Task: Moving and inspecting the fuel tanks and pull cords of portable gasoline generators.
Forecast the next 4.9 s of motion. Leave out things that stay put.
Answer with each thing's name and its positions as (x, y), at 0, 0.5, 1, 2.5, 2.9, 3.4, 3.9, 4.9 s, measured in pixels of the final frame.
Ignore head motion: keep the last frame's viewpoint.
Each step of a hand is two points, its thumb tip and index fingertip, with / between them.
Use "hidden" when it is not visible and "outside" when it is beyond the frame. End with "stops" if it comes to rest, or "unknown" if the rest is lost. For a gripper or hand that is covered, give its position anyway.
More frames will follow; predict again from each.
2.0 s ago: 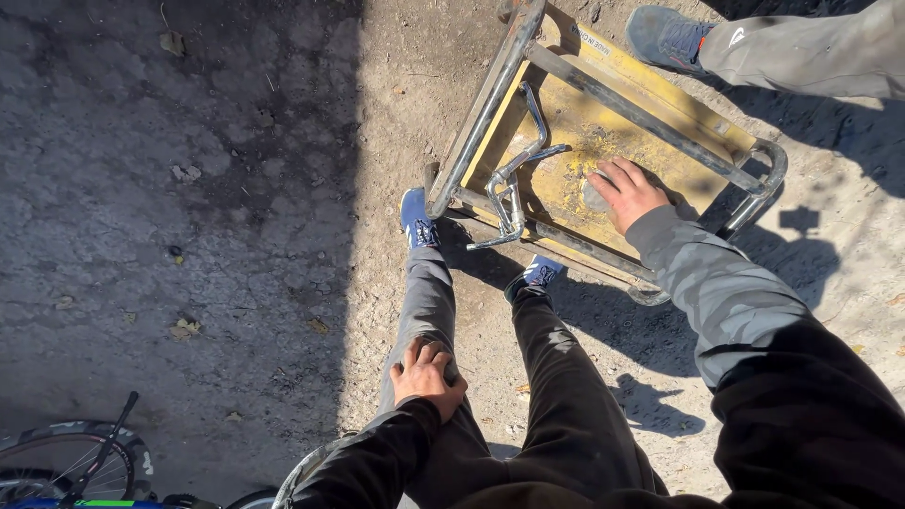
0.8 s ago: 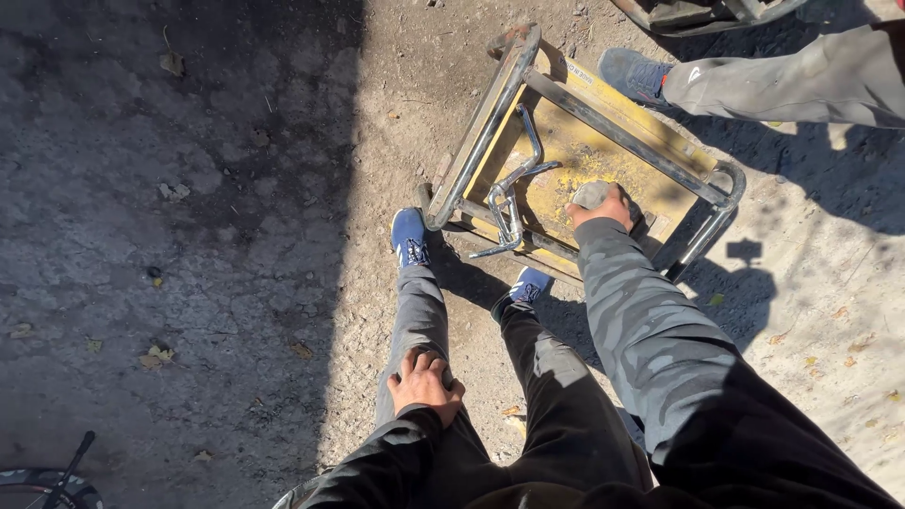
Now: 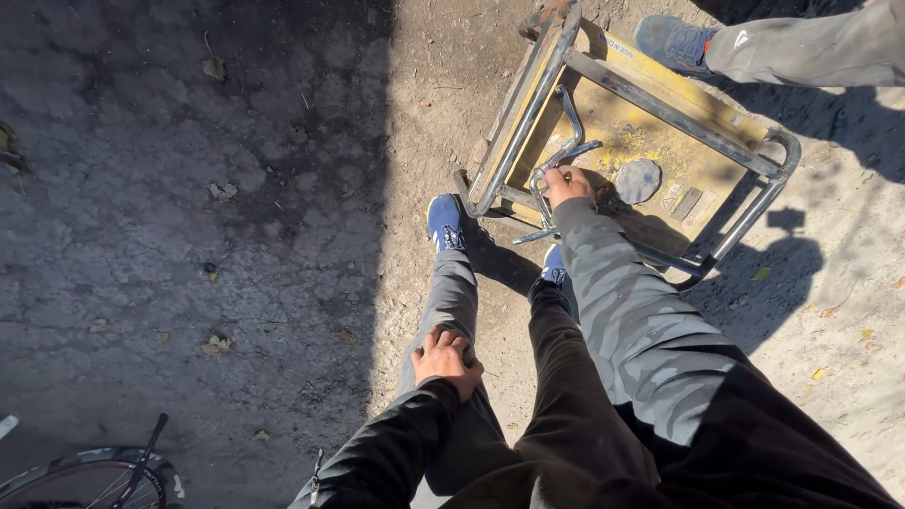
bunch of chrome L-shaped socket wrenches: (554, 167) (586, 193) (555, 485) (499, 204) (570, 80) (485, 22) outside hidden
left hand: (474, 368)/(469, 348) (453, 385)/(444, 363) (324, 441)/(323, 422) outside outside unknown
right hand: (541, 174)/(555, 170) (567, 212)/(568, 220) (544, 478)/(545, 485) (470, 223)/(465, 239) (520, 121)/(501, 139) (453, 65)/(430, 78) outside outside

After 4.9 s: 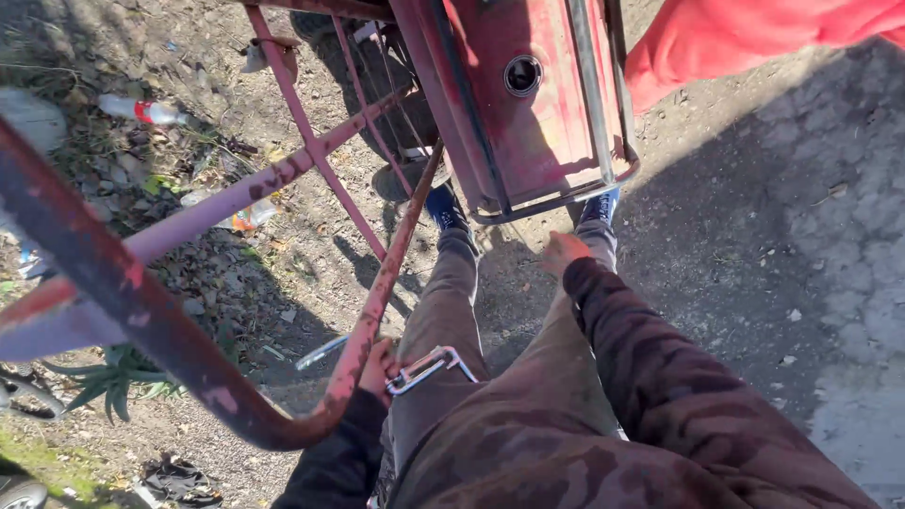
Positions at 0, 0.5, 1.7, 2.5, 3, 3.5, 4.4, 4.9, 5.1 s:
bunch of chrome L-shaped socket wrenches: (403, 370) (405, 370) (417, 380) (478, 372) (524, 371) (642, 304) outside outside outside
left hand: (382, 340)/(390, 345) (384, 354)/(392, 351) (400, 368)/(404, 359) (468, 346)/(471, 357) (509, 347)/(513, 355) (706, 338)/(686, 324) outside/(875, 192) outside outside
right hand: (548, 229)/(552, 231) (561, 194)/(555, 196) (560, 215)/(561, 222) (659, 273)/(670, 259) (745, 362)/(733, 366) unknown

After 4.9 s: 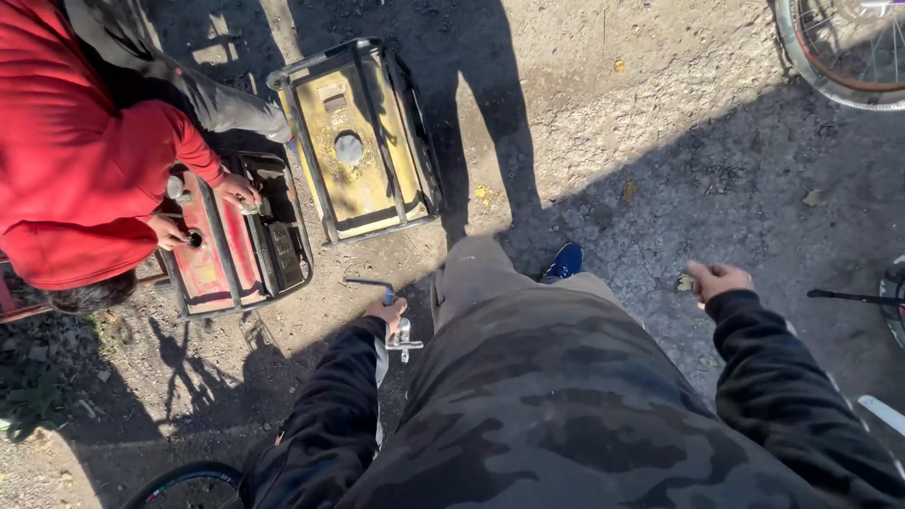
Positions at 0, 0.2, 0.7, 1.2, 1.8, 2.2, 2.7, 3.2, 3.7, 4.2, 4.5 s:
yellow portable generator: (356, 141) (356, 141) (356, 141) (356, 141) (356, 141) (357, 112) (408, 100) (365, 88) stops
bunch of chrome L-shaped socket wrenches: (393, 317) (411, 318) (428, 187) (502, 209) outside outside outside outside outside outside outside
left hand: (405, 302)/(405, 310) (434, 321)/(432, 326) (439, 167)/(434, 178) (508, 190)/(515, 203) outside unknown
right hand: (696, 270)/(696, 285) (727, 126)/(737, 140) (705, 66)/(702, 75) outside (336, 42)/(353, 36) (343, 48)/(354, 40) (472, 15)/(482, 16) outside outside outside outside

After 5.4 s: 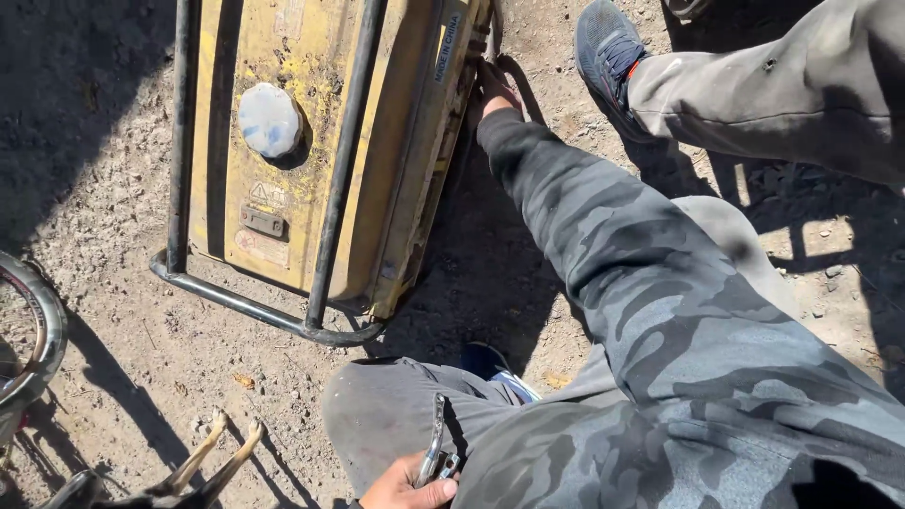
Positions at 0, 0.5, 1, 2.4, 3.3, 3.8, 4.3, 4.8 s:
bunch of chrome L-shaped socket wrenches: (436, 452) (420, 454) (408, 446) (411, 442) (411, 447) (416, 444) (408, 439) (433, 433)
left hand: (451, 485)/(449, 484) (443, 465)/(438, 469) (438, 435)/(429, 444) (447, 428)/(430, 440) (449, 430)/(438, 438) (450, 428)/(436, 437) (441, 418)/(430, 433) (451, 425)/(447, 434)
right hand: (485, 57)/(485, 62) (475, 71)/(479, 46) (459, 128)/(452, 114) (412, 253)/(418, 245) (425, 256)/(427, 253) (403, 262)/(413, 249) (422, 266)/(438, 269) (462, 133)/(473, 147)

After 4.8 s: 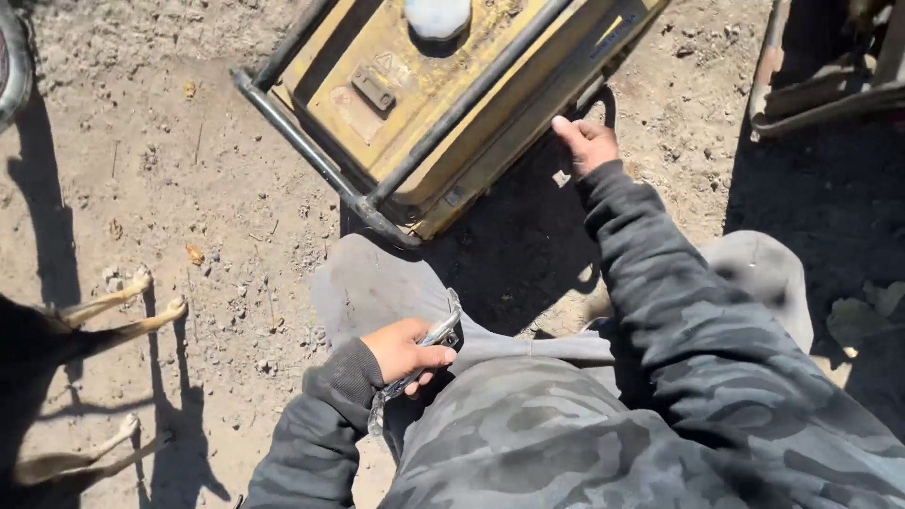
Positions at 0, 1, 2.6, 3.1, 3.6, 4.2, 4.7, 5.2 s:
yellow portable generator: (445, 78) outside (368, 97) (361, 88) (373, 83) (378, 65) (366, 93) (375, 87)
bunch of chrome L-shaped socket wrenches: (421, 361) (37, 430) (276, 244) stops
left hand: (449, 357)/(440, 365) (63, 405)/(70, 415) unknown
right hand: (561, 122)/(563, 139) (365, 181)/(376, 166) (384, 167)/(390, 160) (377, 165)/(384, 159) (367, 176)/(376, 162) (360, 173)/(370, 149) (383, 168)/(384, 155) (401, 163)/(401, 154)

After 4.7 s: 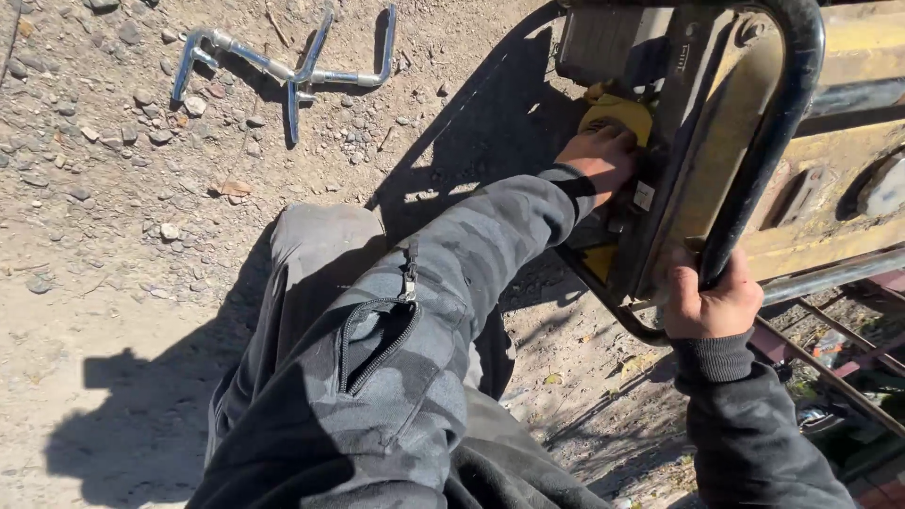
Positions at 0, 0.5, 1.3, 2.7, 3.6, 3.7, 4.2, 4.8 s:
yellow portable generator: (742, 163) (728, 133) (727, 149) (728, 151) (735, 143) stops
left hand: (620, 160)/(628, 151) (639, 169)/(630, 179) (646, 152)/(637, 151) (654, 116)/(657, 121) (639, 109)/(645, 133) (639, 110)/(644, 126) (638, 144)/(636, 132) (634, 162)/(632, 167)
right hand: (684, 263)/(692, 247) (703, 274)/(704, 259) (697, 270)/(698, 256) (697, 265)/(699, 254) (697, 266)/(699, 256) (696, 265)/(699, 256) stops

